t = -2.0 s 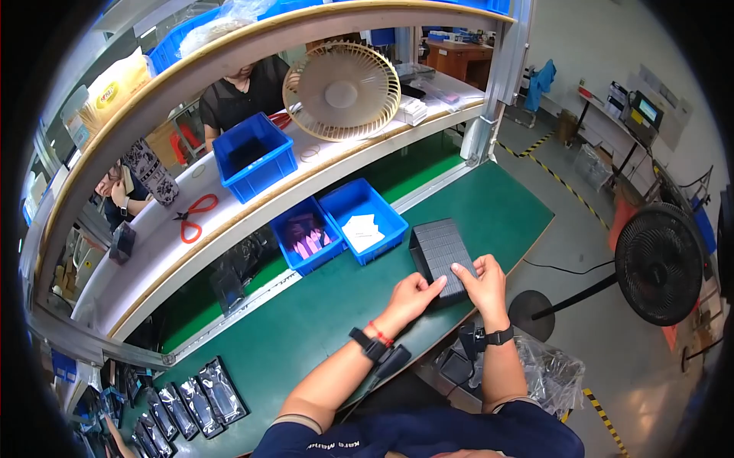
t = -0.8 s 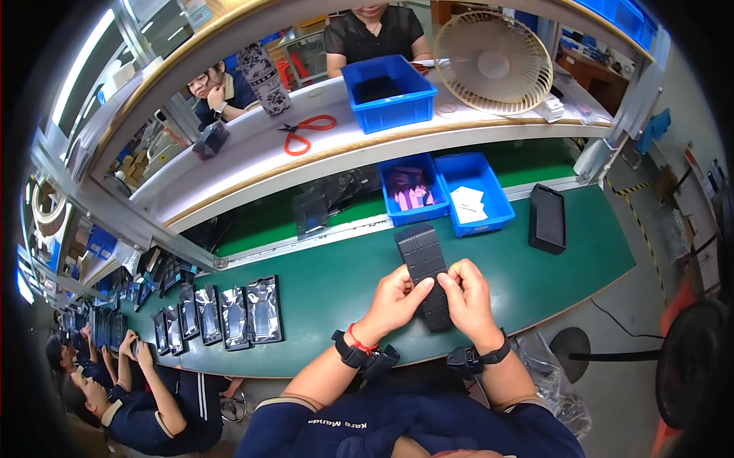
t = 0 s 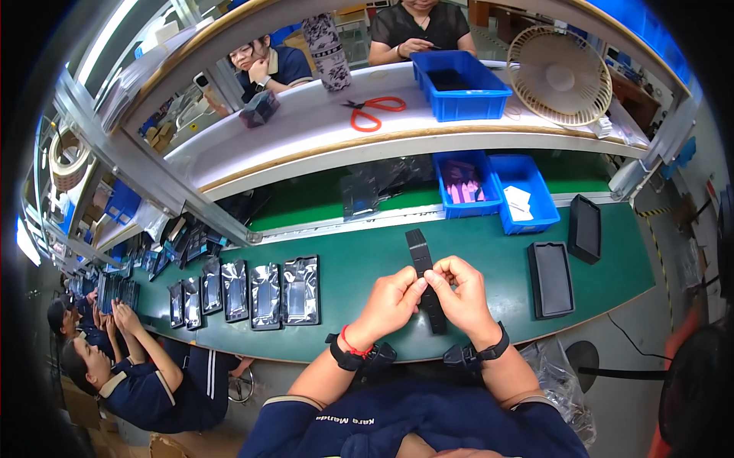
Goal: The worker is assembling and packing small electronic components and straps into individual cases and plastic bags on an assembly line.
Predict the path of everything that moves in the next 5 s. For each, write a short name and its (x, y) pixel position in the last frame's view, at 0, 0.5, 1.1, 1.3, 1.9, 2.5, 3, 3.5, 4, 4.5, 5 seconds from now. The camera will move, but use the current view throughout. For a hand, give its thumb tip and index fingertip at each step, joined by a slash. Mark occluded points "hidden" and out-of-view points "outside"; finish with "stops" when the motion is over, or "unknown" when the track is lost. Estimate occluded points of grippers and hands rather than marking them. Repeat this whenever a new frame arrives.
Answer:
small stack of black trays: (550, 279) (550, 279) (550, 279) (550, 279) (550, 279) (567, 271) (548, 269) (582, 275) (582, 259) (578, 264) (591, 257)
black tray: (424, 275) (348, 284) (336, 297) stops
black tray: hidden hidden hidden hidden (427, 294) (403, 286) (400, 293) stops
black tray: hidden (448, 273) (469, 284) (451, 294) (473, 281) (449, 280) stops
left hand: (425, 282)/(413, 293) (378, 278)/(360, 290) (441, 289)/(424, 298) (470, 287)/(459, 301) (444, 324)/(444, 302) (422, 309)/(417, 286) (513, 288)/(505, 293) (505, 276)/(495, 285) (509, 285)/(503, 286) (550, 264)/(538, 276) (535, 284)/(519, 287)
right hand: (428, 274)/(436, 277) (472, 257)/(470, 267) (497, 266)/(493, 275) (469, 275)/(466, 284) (484, 287)/(497, 266) (579, 275)/(584, 277) (516, 294)/(524, 297) (576, 284)/(576, 295) (587, 259)/(586, 266) (556, 280)/(557, 288) (597, 256)/(591, 260)

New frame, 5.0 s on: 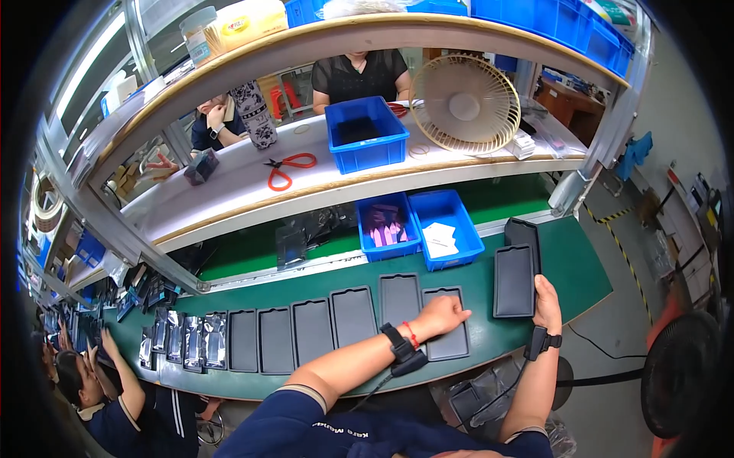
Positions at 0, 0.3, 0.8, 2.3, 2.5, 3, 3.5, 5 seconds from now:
small stack of black trays: (514, 281) (491, 287) (529, 262) (555, 266) hidden hidden hidden hidden
black tray: (445, 323) (433, 307) stops
black tray: hidden hidden (489, 306) (476, 315) stops
black tray: hidden hidden hidden hidden (495, 253) (501, 255) (499, 271) hidden
black tray: hidden hidden hidden hidden (552, 278) (514, 273) (545, 280) (545, 280)
left hand: (469, 312)/(454, 317) (495, 296)/(482, 304) (505, 294)/(493, 308) (525, 283)/(518, 289) (500, 268)/(488, 278) (513, 277)/(506, 282) (513, 302)/(516, 288) (325, 363)/(319, 346)
right hand: (535, 275)/(528, 281) (499, 298)/(502, 306) (540, 257)/(536, 265) (536, 289)/(536, 295) (571, 281)/(561, 290) (530, 291)/(534, 277) (509, 325)/(519, 281) (401, 236)/(382, 217)

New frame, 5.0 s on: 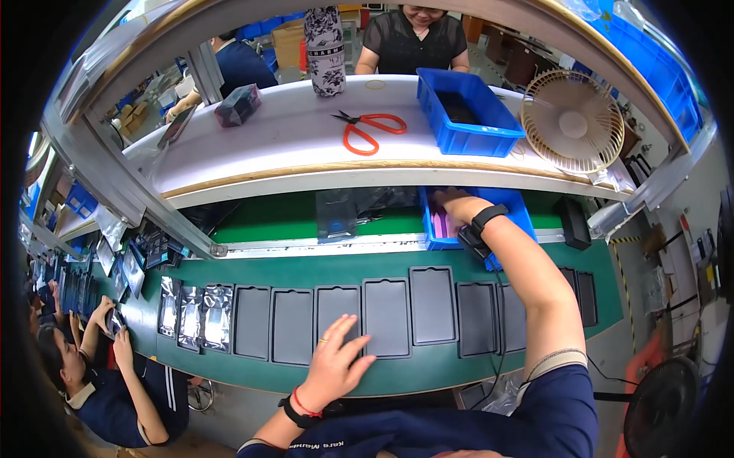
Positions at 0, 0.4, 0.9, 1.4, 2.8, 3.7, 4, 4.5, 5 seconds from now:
black tray: (338, 317) (338, 317) (338, 317) hidden (320, 266) (336, 317) stops
bunch of pink tool packets: hidden (445, 220) (380, 291) (264, 337) (261, 328) (303, 314) (299, 309) (357, 293) (420, 297)
pink tool packet: hidden hidden hidden hidden hidden (329, 318) (339, 332) stops
left hand: (371, 358)/(367, 340) (348, 346)/(346, 337) (337, 302)/(393, 288) (250, 348)/(264, 329) (250, 336)/(256, 317) (295, 319)/(300, 301) (293, 316)/(295, 301) (364, 300)/(362, 281) (429, 305)/(432, 289)
right hand: (456, 226)/(436, 201) (451, 232)/(439, 205) (383, 284)/(379, 257) (269, 306)/(271, 309) (326, 303)/(323, 286) (332, 311)/(344, 310) (349, 309)/(367, 302) (403, 292)/(421, 292) (450, 294)/(455, 294)

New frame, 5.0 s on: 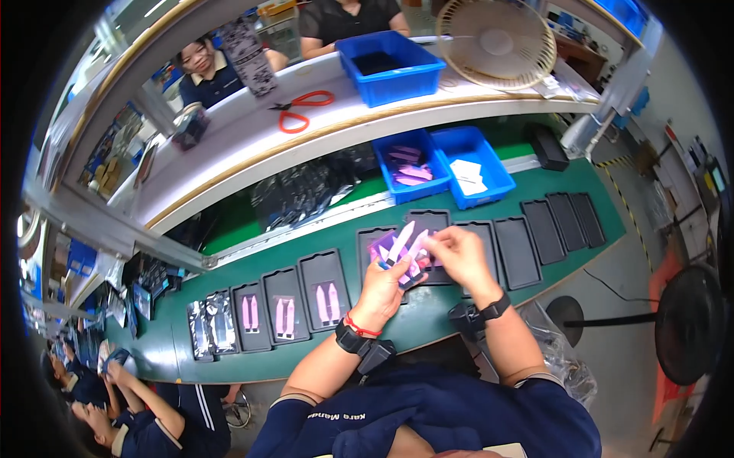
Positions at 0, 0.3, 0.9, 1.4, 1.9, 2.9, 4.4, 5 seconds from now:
black tray: (587, 219) (587, 219) (587, 219) (587, 219) (587, 219) (572, 221) (579, 222) (579, 222)
bunch of pink tool packets: (399, 252) (426, 256) (482, 244) (500, 237) (500, 233) hidden hidden hidden
pink tool packet: hidden (484, 259) hidden hidden hidden hidden (452, 268) (452, 268)
bunch of white cards: hidden hidden hidden hidden hidden hidden (476, 182) (341, 281)
left hand: (408, 257)/(409, 242) (435, 262)/(437, 245) (494, 256)/(491, 243) (507, 249)/(505, 239) (505, 246)/(502, 235) (466, 263)/(477, 217) (367, 309)/(342, 284) (345, 285)/(343, 270)
right hand: (427, 241)/(434, 241) (485, 249)/(490, 245) (508, 241)/(517, 236) (516, 236)/(520, 235) (526, 231)/(535, 224) (574, 231)/(584, 216) (481, 194)/(474, 182) (354, 274)/(342, 270)

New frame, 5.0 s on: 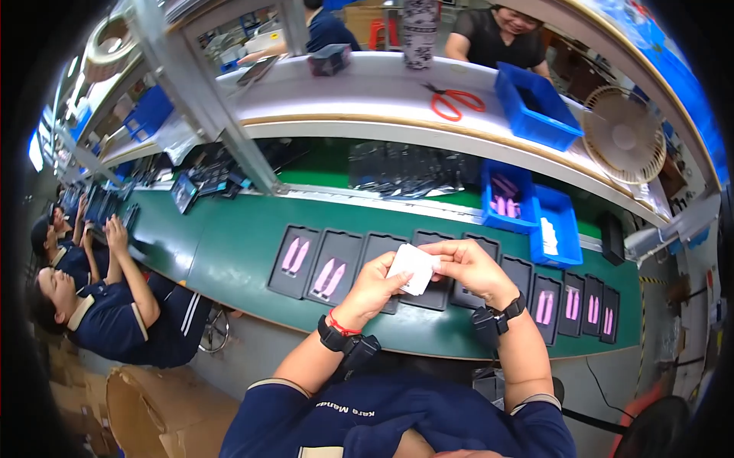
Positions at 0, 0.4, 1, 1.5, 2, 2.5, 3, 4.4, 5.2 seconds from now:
bunch of white cards: (412, 268) (326, 278) (270, 284) (298, 281) (277, 277) (301, 278) (341, 280) (444, 278) (490, 292)
white card: hidden (350, 270) (306, 264) (300, 263) (295, 262) stops
left hand: (413, 274)/(415, 259) (325, 281)/(329, 269) (268, 289)/(269, 278) (298, 288)/(300, 274) (270, 284)/(270, 273) (298, 289)/(299, 274) (339, 288)/(342, 274) (456, 287)/(456, 274) (499, 301)/(503, 294)
right hand: (430, 267)/(419, 259) (351, 270)/(348, 263) (310, 258)/(312, 254) (320, 270)/(322, 265) (307, 298)/(303, 285) (321, 281)/(315, 271) (390, 285)/(395, 278) (467, 282)/(472, 284) (505, 299)/(506, 305)

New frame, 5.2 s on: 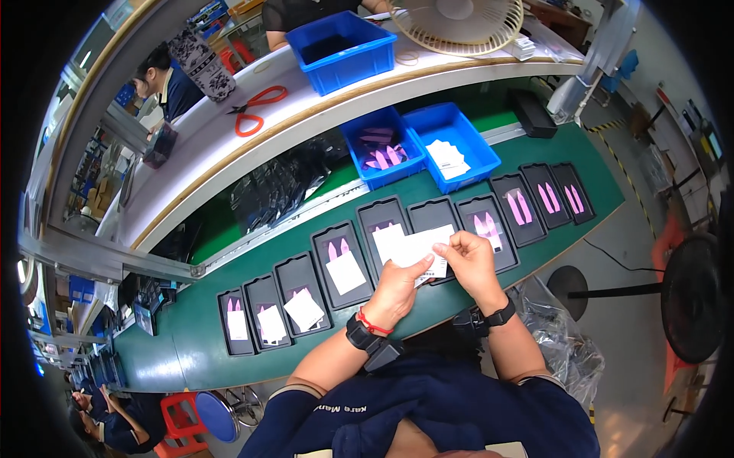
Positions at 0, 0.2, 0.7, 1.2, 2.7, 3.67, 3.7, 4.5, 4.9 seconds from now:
black tray: (572, 192) (572, 192) (572, 192) (572, 192) (572, 192) (566, 195) (564, 194) (528, 218) (528, 218)
bunch of white cards: (415, 250) (430, 249) (435, 235) (449, 233) (471, 223) hidden hidden hidden hidden
white card: hidden (455, 243) (484, 239) (482, 244) (482, 244) (482, 244) (482, 244) hidden hidden
white card: hidden hidden hidden hidden hidden (569, 205) (567, 204) (529, 227) (529, 227)
silver anti-static bag with part: hidden hidden hidden hidden hidden hidden hidden (222, 228) (213, 320)
left hand: (428, 254)/(431, 243) (429, 248)/(437, 241) (440, 238)/(437, 229) (459, 236)/(464, 227) (478, 218)/(479, 211) (340, 195)/(338, 172) (314, 200)/(313, 177) (217, 251)/(223, 232) (239, 350)/(222, 326)
right hand: (435, 247)/(442, 252) (469, 235)/(464, 240) (501, 220)/(508, 211) (525, 209)/(525, 205) (494, 211)/(492, 218) (571, 195)/(578, 184) (570, 195)/(578, 184) (341, 218)/(325, 194) (297, 209)/(271, 199)

